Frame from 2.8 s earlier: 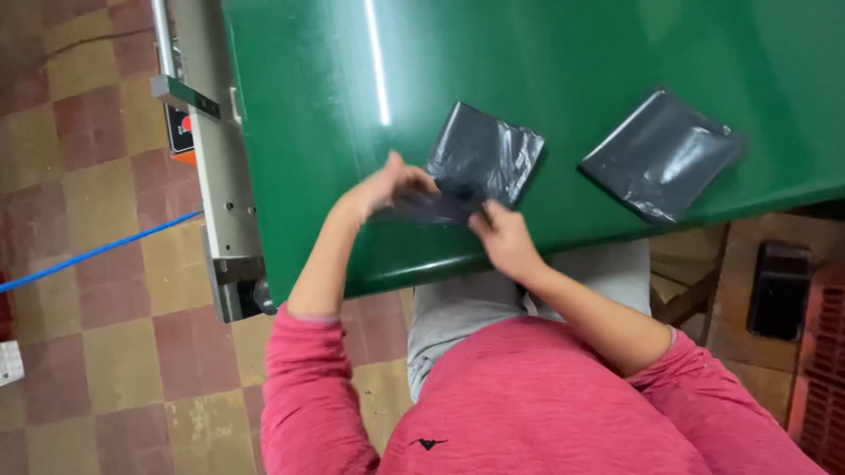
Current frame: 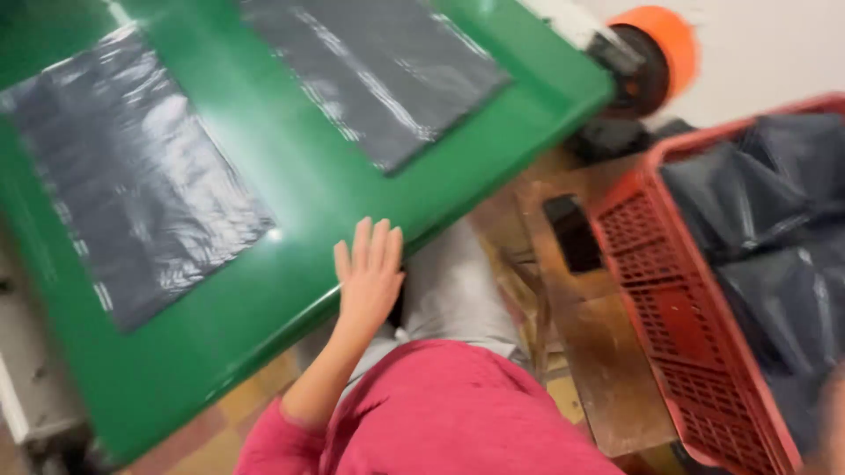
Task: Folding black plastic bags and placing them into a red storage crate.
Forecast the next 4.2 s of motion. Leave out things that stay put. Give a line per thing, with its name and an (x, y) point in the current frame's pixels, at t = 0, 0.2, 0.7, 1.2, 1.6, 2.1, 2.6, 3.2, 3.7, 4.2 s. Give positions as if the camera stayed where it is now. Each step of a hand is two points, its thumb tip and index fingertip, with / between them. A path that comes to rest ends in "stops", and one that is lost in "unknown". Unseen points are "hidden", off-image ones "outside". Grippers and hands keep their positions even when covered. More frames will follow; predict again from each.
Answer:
black plastic bag: (376, 66) (376, 66) (347, 165) (358, 120) (361, 131) (336, 141) (334, 137) (359, 143) (359, 140) (364, 151)
black plastic bag: (139, 178) (139, 178) (139, 178) (139, 178) (139, 178) (139, 178) (139, 178) (139, 178) (139, 178) (87, 283)
left hand: (396, 277)/(391, 232) (396, 244)/(400, 213) (309, 229)/(313, 204) (282, 109)/(274, 118) (281, 105)/(263, 104) (236, 141)/(289, 141) (306, 198)/(302, 193) (310, 139)/(305, 148) (283, 198)/(262, 181) (117, 406)/(131, 408)

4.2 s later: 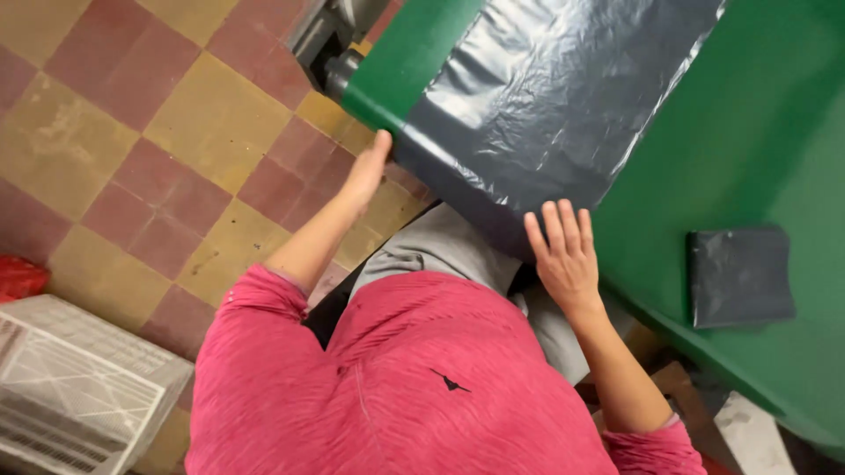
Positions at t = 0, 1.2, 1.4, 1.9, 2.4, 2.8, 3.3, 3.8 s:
black plastic bag: (739, 276) (739, 276) (739, 276) (739, 276) (739, 276) (739, 276) (739, 276) (768, 306)
black plastic bag: (554, 106) (529, 159) (533, 149) (538, 135) (533, 158) (548, 175) (556, 170) (671, 255)
left hand: (375, 139)/(370, 144) (548, 57)/(554, 23) (561, 68)/(558, 47) (517, 51)/(515, 37) (504, 184)/(506, 177) (614, 123)/(593, 157) (652, 193)/(645, 178) (817, 290)/(803, 265)
right hand: (546, 241)/(532, 215) (635, 101)/(660, 82) (647, 88)/(666, 78) (625, 193)/(629, 177) (556, 212)/(565, 174) (601, 231)/(592, 227) (650, 243)/(652, 228) (825, 353)/outside

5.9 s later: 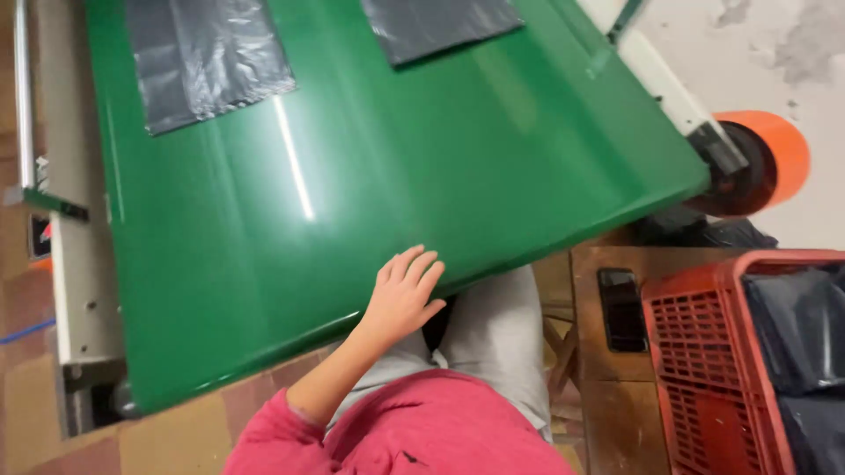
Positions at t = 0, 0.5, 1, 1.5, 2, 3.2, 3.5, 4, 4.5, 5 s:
black plastic bag: (438, 24) (438, 24) (507, 139) (514, 131) (506, 133) (471, 213) (480, 200) (504, 189) stops
black plastic bag: (209, 55) (209, 55) (209, 55) (209, 55) (209, 55) (209, 55) (209, 55) (209, 55) (271, 262) (282, 244)
left hand: (443, 302)/(441, 265) (479, 280)/(477, 218) (490, 270)/(499, 246) (443, 125)/(434, 123) (462, 128)/(440, 113) (454, 202)/(455, 229) (437, 190)/(428, 198) (358, 260)/(343, 268) (230, 386)/(245, 390) (159, 300)/(178, 294)
right hand: (735, 381)/(736, 365) (533, 268)/(524, 262) (644, 238)/(647, 225) (569, 130)/(581, 117) (533, 114)/(535, 99) (486, 268)/(464, 250) (506, 211)/(497, 203) (467, 269)/(475, 253) (358, 337)/(331, 338) (348, 215)/(342, 205)

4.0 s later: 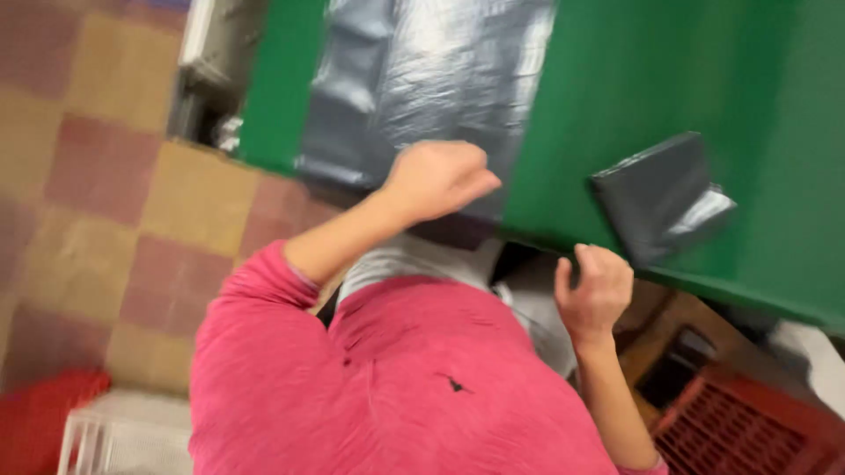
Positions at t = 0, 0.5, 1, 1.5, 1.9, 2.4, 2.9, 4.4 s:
black plastic bag: (663, 198) (663, 198) (663, 198) (663, 198) (663, 198) (663, 198) (663, 198) (611, 199)
black plastic bag: (425, 99) (398, 109) (406, 100) (433, 98) (432, 89) (401, 88) (402, 129) (625, 205)
left hand: (482, 172)/(459, 170) (274, 202)/(283, 213) (270, 80)/(291, 85) (361, 39)/(354, 23) (398, 42)/(391, 23) (287, 13)/(324, 26) (336, 178)/(333, 168) (636, 183)/(624, 161)
right hand: (569, 250)/(592, 242) (422, 241)/(399, 226) (495, 116)/(496, 101) (516, 46)/(535, 23) (500, 41)/(511, 22) (462, 143)/(454, 133) (360, 189)/(354, 159) (667, 231)/(721, 224)

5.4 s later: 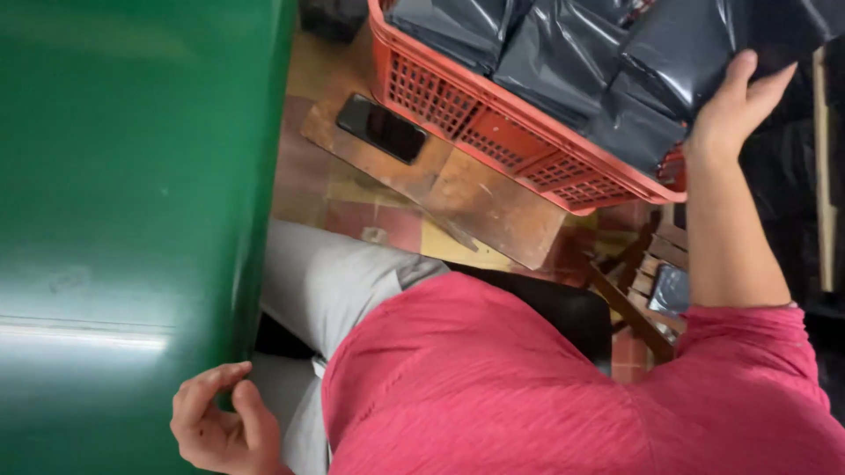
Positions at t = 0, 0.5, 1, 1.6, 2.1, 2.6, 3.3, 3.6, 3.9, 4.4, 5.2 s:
black plastic bag: (753, 37) (654, 106) hidden hidden hidden hidden hidden hidden hidden hidden hidden
black plastic bag: (755, 37) (654, 106) hidden hidden hidden hidden hidden hidden hidden hidden hidden
black plastic bag: hidden hidden outside outside outside outside outside outside outside outside (175, 474)
left hand: (245, 374)/(219, 378) (250, 386)/(237, 386) (282, 403)/(263, 407) outside outside outside outside outside outside outside outside
right hand: (747, 59)/(792, 49) (632, 140)/(673, 137) (420, 194)/(431, 176) (232, 464)/outside (272, 376)/(242, 390) (174, 447)/(150, 450) (103, 414)/(74, 404) (60, 470)/(28, 474) outside outside (190, 467)/(189, 474)

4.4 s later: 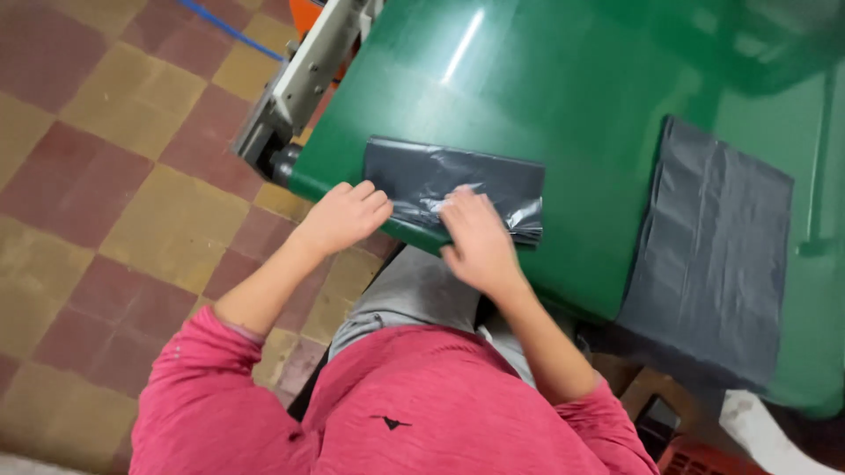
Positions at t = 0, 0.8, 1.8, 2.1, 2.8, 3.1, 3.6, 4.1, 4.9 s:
black plastic bag: (456, 189) (488, 201) (505, 205) stops
black plastic bag: (706, 257) (706, 257) (773, 303) (818, 273) (685, 230) (697, 218) (744, 256) (693, 293) (713, 317)
left hand: (380, 229)/(385, 214) (470, 166)/(448, 167) (709, 403)/(731, 408) (767, 278)/(773, 272) (701, 163)/(686, 142) (688, 168)/(686, 191) (708, 240)/(699, 197) (702, 270)/(665, 286) (719, 289)/(712, 276)
right hand: (448, 250)/(441, 210) (522, 239)/(511, 231) (670, 447)/(682, 421) outside (735, 205)/(751, 188) (762, 192)/(769, 177) (771, 313)/(776, 302) (638, 334)/(643, 314) (713, 338)/(712, 335)

